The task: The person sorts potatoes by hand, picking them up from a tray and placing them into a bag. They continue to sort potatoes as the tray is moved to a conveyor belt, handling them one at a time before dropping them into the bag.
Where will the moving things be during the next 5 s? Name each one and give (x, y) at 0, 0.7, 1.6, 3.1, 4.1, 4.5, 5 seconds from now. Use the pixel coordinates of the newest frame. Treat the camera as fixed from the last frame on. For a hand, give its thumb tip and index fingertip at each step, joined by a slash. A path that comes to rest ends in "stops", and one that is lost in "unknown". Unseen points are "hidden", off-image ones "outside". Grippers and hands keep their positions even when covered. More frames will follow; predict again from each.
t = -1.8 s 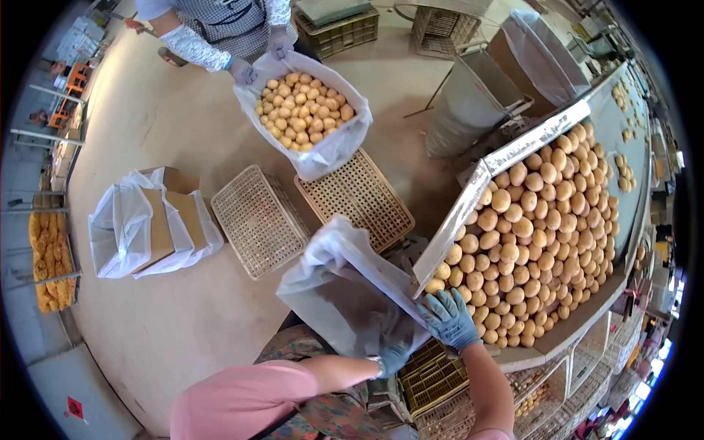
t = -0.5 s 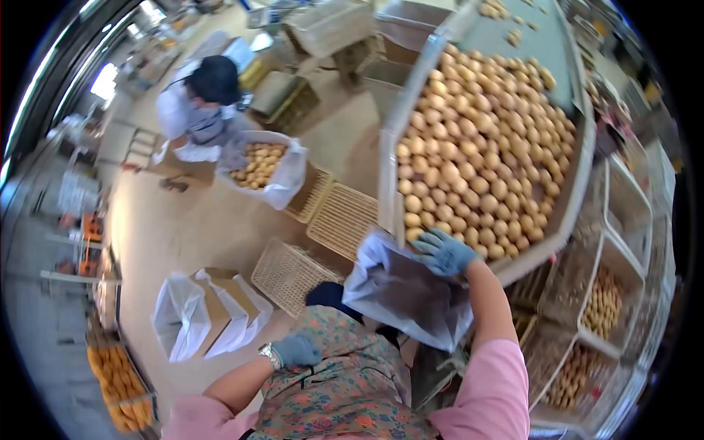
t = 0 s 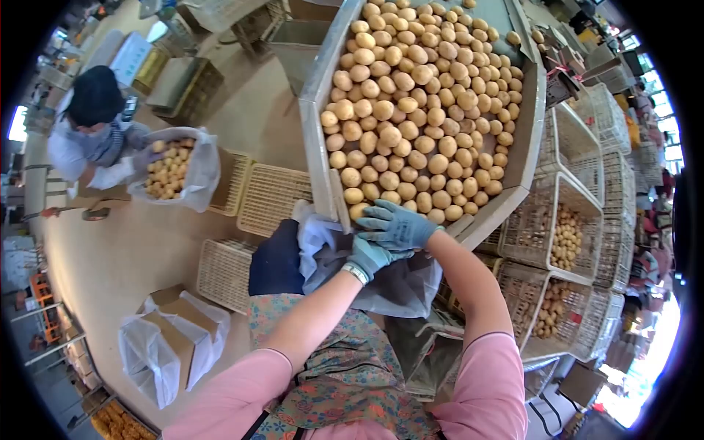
left hand: (360, 222)/(387, 218) (364, 213)/(394, 209) (358, 220)/(384, 213) (355, 227)/(373, 224) (350, 223)/(380, 220) (354, 223)/(382, 224) (359, 219)/(390, 218)
right hand: (378, 242)/(359, 233) (491, 171)/(495, 162) (395, 306)/(389, 303) (371, 224)/(374, 196) (403, 263)/(406, 242) (373, 187)/(398, 176) (404, 299)/(407, 282)

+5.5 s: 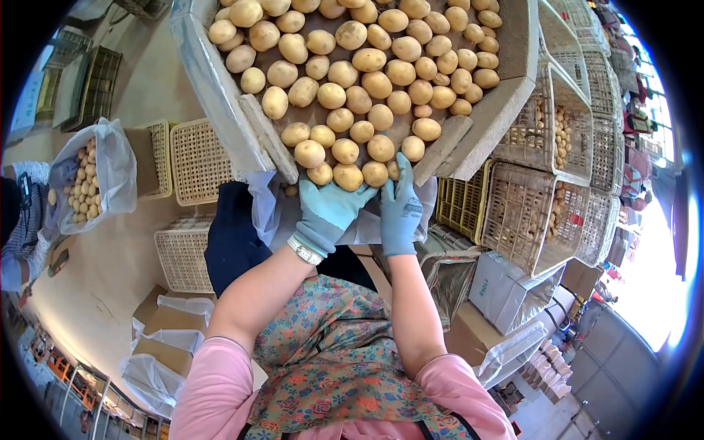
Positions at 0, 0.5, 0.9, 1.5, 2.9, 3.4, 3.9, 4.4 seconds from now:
small yellow potato: (395, 170) (376, 194) hidden hidden hidden hidden hidden hidden
left hand: (303, 161)/(346, 142) (379, 214)/(371, 182) (318, 171)/(358, 138) (368, 181)/(369, 147) (388, 187)/(367, 144) (313, 170)/(355, 145) (369, 187)/(361, 141) (311, 166)/(352, 145)
right hand: (384, 184)/(401, 155) (368, 204)/(374, 183) (476, 118)/(470, 121) (468, 103)/(463, 98) (559, 117)/(568, 107) (372, 31)/(392, 13) (580, 185)/(585, 178) (318, 83)/(317, 75)

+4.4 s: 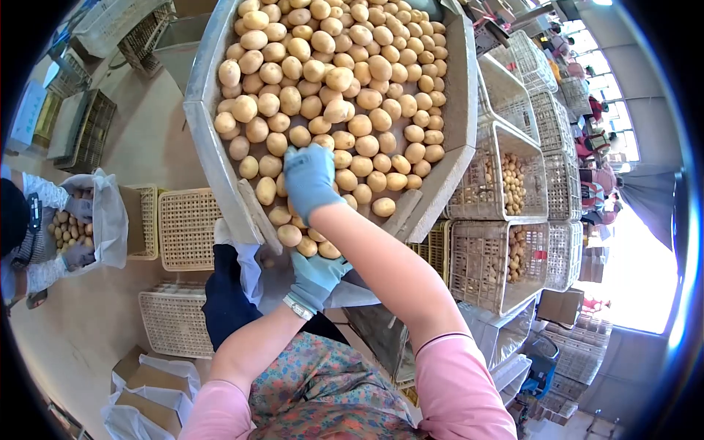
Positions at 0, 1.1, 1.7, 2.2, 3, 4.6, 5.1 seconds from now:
left hand: (291, 240)/(325, 222) (309, 255)/(318, 244) (295, 241)/(320, 232) (301, 240)/(314, 234) (295, 242)/(314, 223) (308, 236)/(331, 233) (280, 241)/(300, 229)
right hand: (298, 170)/(296, 163) (326, 257)/(323, 244) (342, 276)/(349, 254) (322, 237)/(317, 211) (414, 328)/(421, 310) (349, 241)/(346, 225) (338, 232)/(351, 204)

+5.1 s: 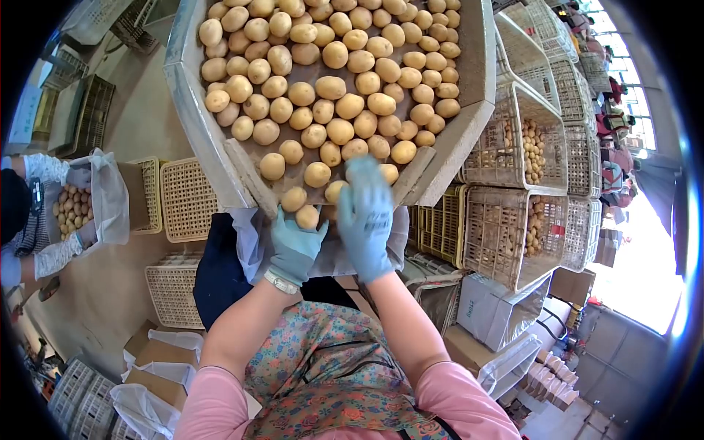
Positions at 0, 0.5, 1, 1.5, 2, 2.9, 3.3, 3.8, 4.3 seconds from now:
left hand: (277, 205)/(300, 191) (333, 224)/(326, 200) (283, 205)/(308, 188) (286, 198)/(313, 182) (283, 204)/(311, 191) (283, 207)/(312, 187) (283, 200)/(316, 184) (283, 205)/(302, 191) (281, 203)/(302, 185)
right hand: (339, 194)/(353, 161) (351, 226)/(341, 196) (327, 201)/(303, 173) (397, 171)/(394, 164) (294, 167)/(272, 143) (308, 214)/(303, 183) (316, 222)/(329, 198) (338, 207)/(341, 191) (531, 300)/(538, 294)

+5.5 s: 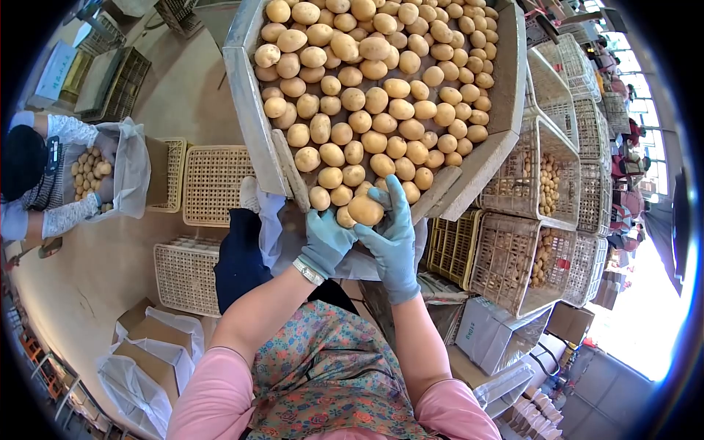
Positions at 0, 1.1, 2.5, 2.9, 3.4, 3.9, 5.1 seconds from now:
left hand: (362, 219)/(358, 197) (314, 201)/(341, 190) (347, 219)/(349, 203) (315, 197)/(345, 186) (320, 195)/(347, 181) (313, 193)/(346, 181) (330, 204)/(350, 184)
right hand: (355, 229)/(387, 180) (368, 198)/(366, 176) (307, 190)/(298, 158) (325, 176)/(343, 141) (419, 159)/(417, 142) (395, 178)/(415, 156) (387, 224)/(382, 194)

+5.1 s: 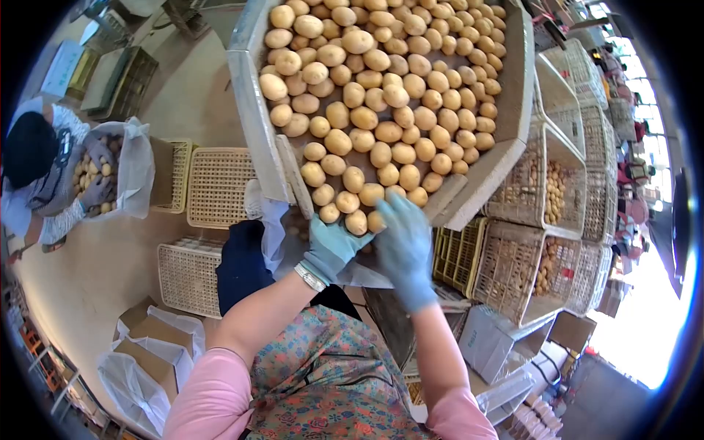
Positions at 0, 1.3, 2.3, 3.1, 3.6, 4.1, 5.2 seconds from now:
round yellow potato: hidden hidden (398, 242) (379, 281) (367, 268) (365, 278) (377, 282)
round yellow potato: hidden hidden (358, 232) (385, 257) (374, 244) hidden hidden
left hand: (334, 211)/(354, 190) (326, 208)/(348, 196) (359, 232)/(361, 223) (326, 210)/(347, 200) (325, 205)/(354, 197) stops
right hand: (391, 232)/(387, 202) (368, 217)/(361, 192) (410, 246)/(404, 224) (406, 253)/(364, 260) (381, 266)/(357, 248) (348, 291)/(360, 257) (390, 269)/(360, 261)

